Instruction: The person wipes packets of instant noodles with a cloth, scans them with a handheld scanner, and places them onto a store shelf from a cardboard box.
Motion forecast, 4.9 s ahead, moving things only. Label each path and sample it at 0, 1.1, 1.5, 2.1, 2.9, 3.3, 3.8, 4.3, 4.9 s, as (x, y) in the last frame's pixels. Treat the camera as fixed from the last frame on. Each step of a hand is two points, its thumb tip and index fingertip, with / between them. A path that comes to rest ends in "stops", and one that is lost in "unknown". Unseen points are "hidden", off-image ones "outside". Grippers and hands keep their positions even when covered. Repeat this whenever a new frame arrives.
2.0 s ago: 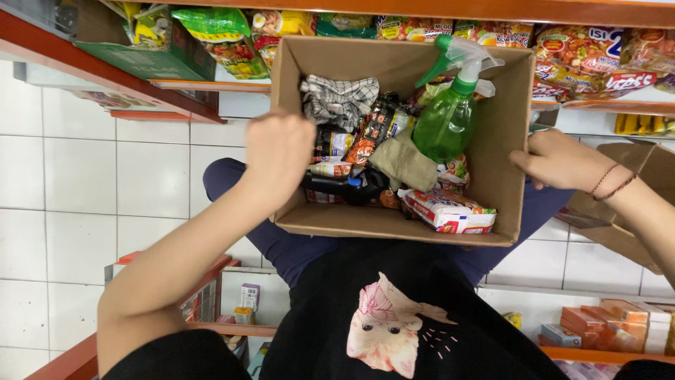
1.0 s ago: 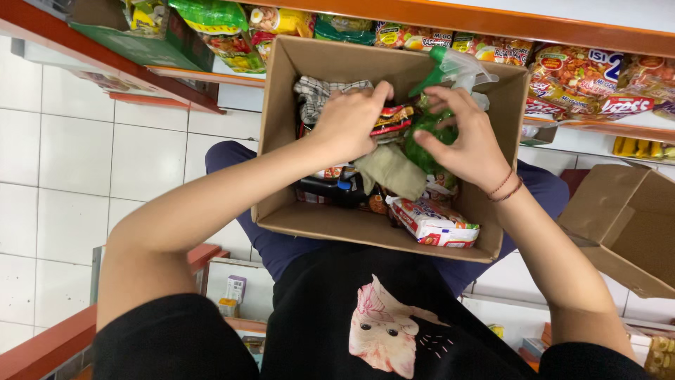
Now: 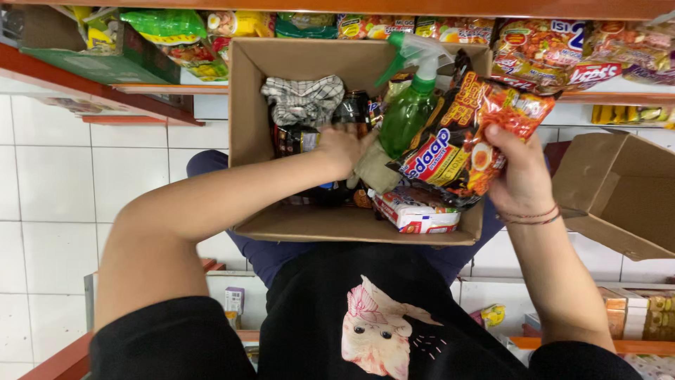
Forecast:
black and orange noodle packet: (469, 137) (438, 101) (424, 85) (431, 33) (373, 94) (378, 90) (412, 119) (463, 47) (462, 88)
olive green cloth: (377, 166) (393, 84) (372, 74) (407, 108) (336, 21) (335, 41) (397, 81) (427, 121) (318, 156)
left hand: (347, 178)/(371, 131) (415, 128)/(446, 67) (395, 137)/(407, 74) (401, 155)/(419, 128) (320, 50)/(370, 35) (351, 85)/(364, 31) (396, 132)/(408, 69) (419, 194)/(448, 176) (325, 182)/(351, 159)
right hand: (490, 127)/(483, 102) (432, 91)/(405, 63) (445, 59)/(405, 38) (523, 26)/outside (415, 79)/(403, 30) (406, 106)/(378, 66) (448, 100)/(393, 66) (549, 38)/outside (538, 59)/(493, 39)

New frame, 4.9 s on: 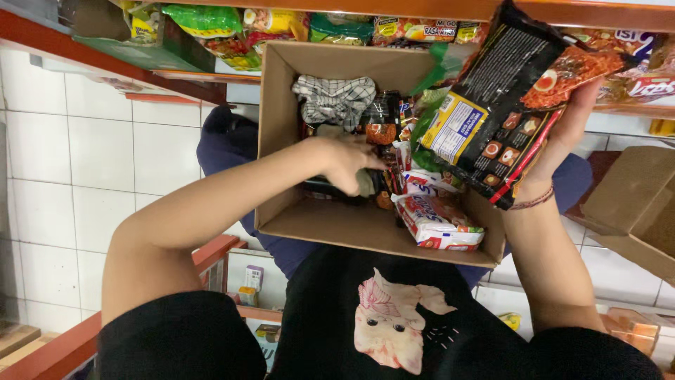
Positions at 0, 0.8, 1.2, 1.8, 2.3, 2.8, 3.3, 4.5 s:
black and orange noodle packet: (508, 106) (492, 118) (476, 128) (443, 162) (502, 59) (533, 76) (499, 110) (484, 90)
olive green cloth: (348, 158) (328, 152) stops
white checkered cloth: (334, 101) (364, 103) (463, 189) hidden hidden (356, 95) hidden (408, 183)
left hand: (353, 186)/(381, 163) (361, 127)/(361, 112) (442, 222)/(479, 212) (437, 154)/(450, 74) (466, 156)/(488, 133) (365, 145)/(356, 70) (434, 214)/(452, 221) (483, 161)/(516, 170)
right hand: (601, 83)/(551, 56) (548, 131)/(484, 123) (522, 168)/(451, 135) (489, 115)/(443, 73) (487, 101)/(469, 54) (662, 83)/(526, 20) (575, 91)/(484, 42) (513, 142)/(464, 98)

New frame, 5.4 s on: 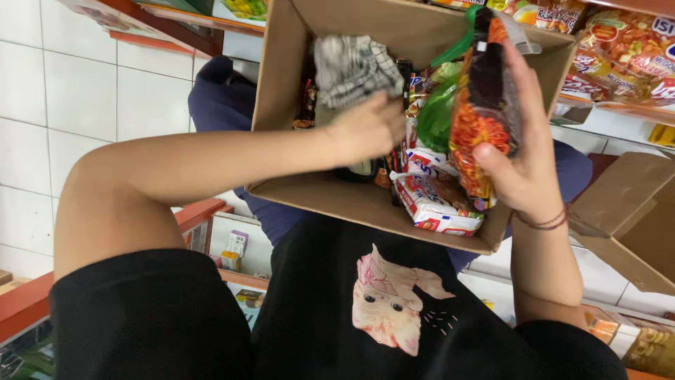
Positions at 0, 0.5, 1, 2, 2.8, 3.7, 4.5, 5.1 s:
black and orange noodle packet: (483, 111) (472, 111) (474, 99) (437, 72) (496, 6) (537, 10) (529, 17) (509, 32)
olive green cloth: (337, 118) (338, 121) hidden hidden hidden (364, 117) stops
black handheld barcode scanner: (353, 173) (353, 173) (373, 149) (334, 54) (368, 99) (411, 134) (434, 160) (434, 168)
left hand: (376, 141)/(379, 132) (336, 164)/(344, 153) (341, 156)/(344, 138) (335, 142)/(366, 56) (371, 176)/(406, 106) (408, 202)/(421, 165) (388, 217)/(420, 148) (395, 213)/(418, 160)
right hand: (473, 147)/(510, 56) (465, 142)/(496, 62) (443, 148)/(511, 55) (442, 92)/outside (496, 75)/(479, 44) (543, 64)/(500, 38) (549, 53)/(523, 18) (517, 63)/(518, 25)

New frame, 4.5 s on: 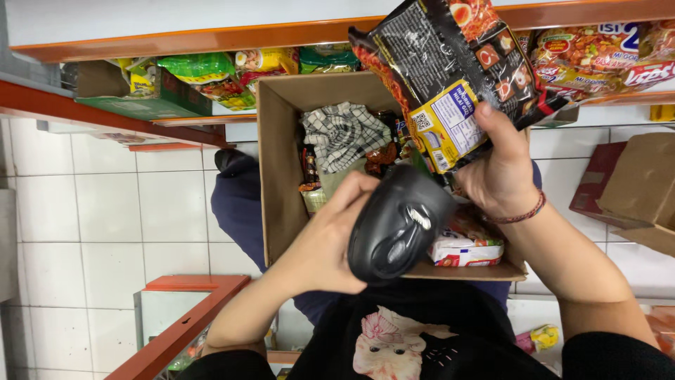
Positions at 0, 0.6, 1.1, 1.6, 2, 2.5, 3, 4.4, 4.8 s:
black and orange noodle packet: (454, 79) (450, 86) (453, 89) (488, 88) (457, 93) (407, 98) (279, 93) outside outside
black handheld barcode scanner: (399, 225) (405, 227) (405, 229) (376, 181) (348, 177) (325, 164) stops
left hand: (381, 273)/(393, 206) (389, 267)/(397, 213) (388, 273)/(396, 217) (364, 218)/(354, 169) (339, 178)/(340, 166) (401, 196)/(393, 129) (337, 165)/(272, 75) (295, 2)/outside (299, 8)/outside
right hand: (478, 105)/(451, 79) (458, 114)/(450, 83) (458, 115)/(450, 83) (470, 111)/(494, 70) (462, 114)/(489, 72) (427, 137)/(457, 86) (405, 128)/(434, 37) outside outside

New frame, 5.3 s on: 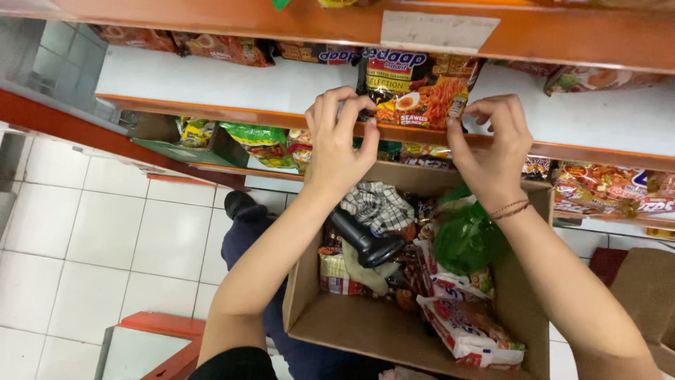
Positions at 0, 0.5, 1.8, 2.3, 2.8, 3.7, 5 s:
black and orange noodle packet: (418, 90) (415, 58) stops
black and orange noodle packet: (422, 211) (422, 211) (409, 223) (436, 238) (444, 234) (463, 205) (427, 230)
left hand: (372, 123)/(371, 106) (412, 206)/(421, 198) (398, 232)/(397, 230) (454, 298)/(460, 294) (430, 270)/(474, 262) (392, 232)/(387, 193) (359, 207)/(357, 205)
right hand: (455, 117)/(472, 116) (457, 199)/(461, 186) (448, 243)/(446, 233) (501, 217)/(447, 199) (511, 220)/(463, 202) (452, 263)/(461, 213) (446, 249)/(451, 223)

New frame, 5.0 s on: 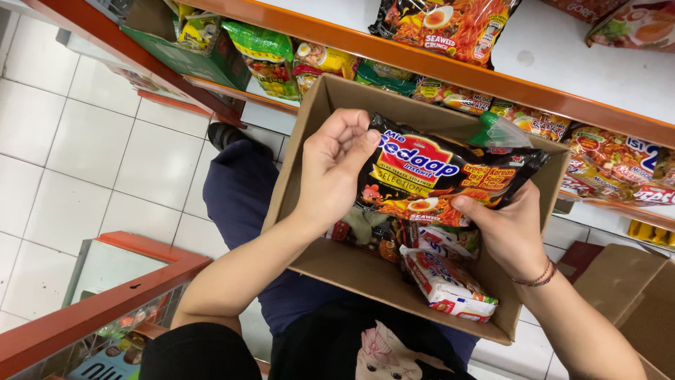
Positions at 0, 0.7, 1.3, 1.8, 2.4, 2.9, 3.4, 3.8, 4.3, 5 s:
black and orange noodle packet: (445, 25) (445, 25) (445, 25) (445, 25) (445, 25) outside outside outside outside hidden
black and orange noodle packet: (443, 174) (492, 43) (479, 12) (479, 11) (476, 25) (469, 37) (464, 51) (453, 54) (468, 15) (474, 8)
left hand: (376, 136)/(374, 132) (429, 72)/outside (410, 38)/outside (411, 35)/outside (425, 46)/outside (420, 52)/(418, 2) (411, 60)/(418, 18) (386, 50)/(401, 2) (404, 29)/outside (408, 51)/(431, 0)
right hand: (457, 198)/(467, 172) (494, 80)/(546, 47) (495, 52)/(525, 31) (493, 53)/(521, 41) (485, 62)/(523, 24) (471, 76)/(502, 30) (474, 75)/(532, 13) (492, 86)/(516, 31) (495, 52)/(534, 45) (502, 48)/(515, 44)

